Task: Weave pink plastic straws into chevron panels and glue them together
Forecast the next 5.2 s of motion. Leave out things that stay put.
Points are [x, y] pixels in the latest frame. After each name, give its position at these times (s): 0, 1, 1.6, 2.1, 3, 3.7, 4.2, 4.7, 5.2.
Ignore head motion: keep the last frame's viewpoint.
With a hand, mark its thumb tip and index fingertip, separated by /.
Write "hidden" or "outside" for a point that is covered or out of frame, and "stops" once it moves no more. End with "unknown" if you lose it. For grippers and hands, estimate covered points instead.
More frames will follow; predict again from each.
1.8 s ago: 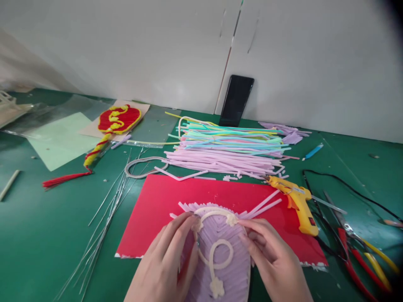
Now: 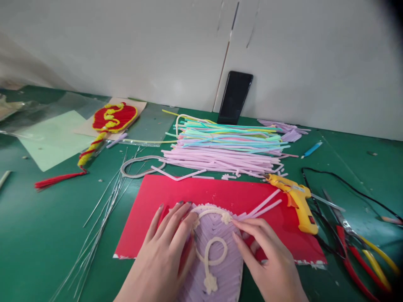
lilac paddle fan with cream loop and handle: [215, 258] [209, 260] [214, 246] [121, 203] [110, 214] stops
bent pink straw: [263, 210] [263, 210] [256, 218] [249, 226] [254, 219] [254, 231] [249, 236] [264, 237] [259, 239]
left hand: [190, 241]/[200, 217] [160, 211]/[167, 211] [192, 260]/[194, 231] [90, 203]/[92, 194] [132, 220]/[146, 205] [159, 194]/[170, 191] [178, 198]/[184, 195] [233, 295]/[238, 277] [223, 253]/[217, 245]
right hand: [237, 238]/[233, 226] [241, 237]/[240, 218] [263, 235]/[261, 209] [250, 250]/[245, 241] [255, 244]/[246, 241] [236, 262]/[226, 261] [234, 258]/[225, 258] [266, 267]/[244, 256] [251, 264]/[240, 253]

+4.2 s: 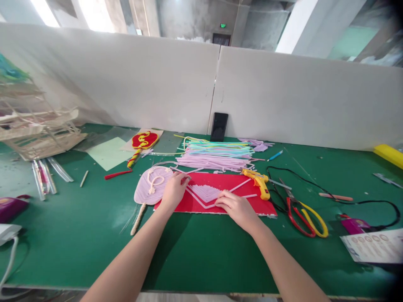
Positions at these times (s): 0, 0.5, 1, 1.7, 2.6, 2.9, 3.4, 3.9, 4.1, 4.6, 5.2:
bent pink straw: [229, 200] [234, 193] [232, 195] [239, 191] [236, 189] [243, 188] [235, 192] [236, 192] [233, 191] [236, 194] [237, 192]
left hand: [188, 179]/[191, 179] [215, 203]/[218, 203] [211, 193]/[209, 195] [215, 199]/[215, 199] [209, 192]/[213, 190] [202, 179]/[203, 183] [219, 196]/[216, 197] [218, 194]/[217, 196] [217, 192]/[216, 194] [222, 204]/[219, 206] [221, 199]/[218, 206]
right hand: [219, 203]/[215, 207] [231, 198]/[222, 198] [224, 198]/[220, 197] [222, 199]/[220, 199] [227, 201]/[226, 203] [233, 192]/[232, 194] [224, 200]/[223, 200] [227, 193]/[225, 195] [225, 194]/[224, 196] [226, 203]/[226, 204] [229, 199]/[228, 201]

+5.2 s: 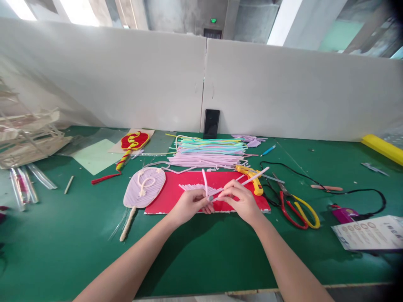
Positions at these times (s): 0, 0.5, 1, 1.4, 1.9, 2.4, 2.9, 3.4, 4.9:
bent pink straw: [229, 190] [230, 190] [232, 191] [231, 187] [234, 185] [238, 177] [241, 175] [220, 194] [230, 181]
left hand: [213, 198]/[210, 205] [214, 198]/[211, 205] [215, 197]/[213, 206] [210, 192]/[208, 201] [213, 194]/[209, 203] [203, 190]/[203, 187] [187, 192]/[185, 188] [188, 181]/[182, 180] [193, 180]/[196, 178]
right hand: [221, 198]/[220, 200] [219, 200]/[217, 198] [219, 201]/[218, 202] [221, 198]/[216, 193] [220, 190]/[219, 192] [229, 180]/[228, 183] [231, 177]/[230, 180] [220, 194]/[218, 196] [217, 187]/[216, 188]

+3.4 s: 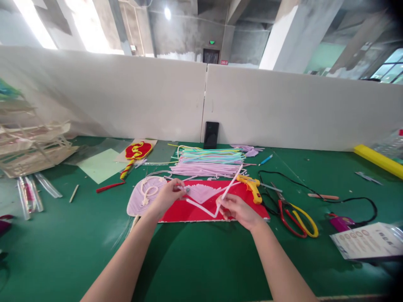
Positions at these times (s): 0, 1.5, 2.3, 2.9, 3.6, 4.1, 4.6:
pink chevron panel: [202, 193] [204, 187] [203, 188] [203, 186] [205, 188] [207, 186] [209, 186]
bent pink straw: [221, 201] [231, 189] stops
left hand: [191, 189]/[185, 188] [196, 188]/[199, 186] [204, 192]/[203, 190] [202, 191]/[199, 191] [204, 193]/[203, 190] [210, 200]/[210, 201] [208, 198]/[206, 200]
right hand: [221, 201]/[220, 204] [218, 195]/[218, 196] [217, 196]/[218, 195] [217, 193]/[218, 194] stops

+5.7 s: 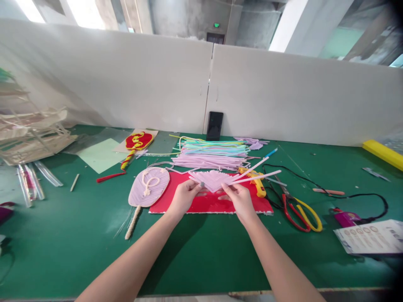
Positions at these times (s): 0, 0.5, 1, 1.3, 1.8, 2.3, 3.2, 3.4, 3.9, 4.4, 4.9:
pink chevron panel: [213, 180] [213, 180] [213, 180] [213, 180] [214, 180] [203, 174] [210, 189] stops
bent pink straw: [235, 182] [235, 182] [236, 182] [236, 182] [236, 181] [226, 184] [233, 179] [237, 183] [240, 185] [241, 184] [238, 182]
left hand: [205, 184]/[205, 185] [205, 184]/[205, 181] [199, 179]/[200, 179] [199, 177]/[201, 179] [199, 178]/[200, 178] [195, 177]/[193, 176] [214, 198]/[214, 200] [207, 192]/[208, 195] [208, 194]/[211, 196] [210, 195]/[211, 193] [209, 193]/[209, 193]
right hand: [223, 184]/[221, 186] [224, 184]/[222, 185] [225, 184]/[223, 185] [224, 185]/[222, 186] [224, 185]/[221, 186] [221, 186]/[220, 190] [222, 185]/[219, 190] [221, 187]/[219, 191] [217, 189]/[216, 192] [219, 188]/[219, 191] [223, 184]/[222, 189]

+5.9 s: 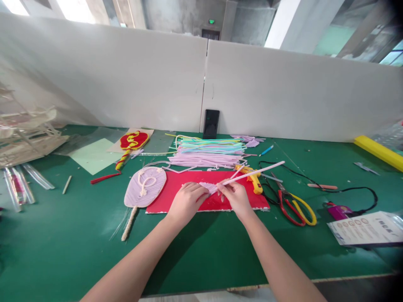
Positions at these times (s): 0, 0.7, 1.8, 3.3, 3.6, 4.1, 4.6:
bent pink straw: [234, 180] [221, 185] [228, 181] [219, 184] [220, 184] [213, 185] [207, 185]
left hand: [209, 194]/[209, 195] [216, 210]/[217, 215] [207, 188]/[208, 197] [206, 186]/[203, 194] [207, 187]/[205, 193] [212, 198]/[215, 194] [212, 200]/[210, 198]
right hand: [218, 185]/[218, 188] [215, 194]/[214, 196] [219, 184]/[215, 184] [210, 194]/[207, 198] [211, 194]/[211, 199] [208, 208]/[210, 219] [208, 211]/[210, 222]

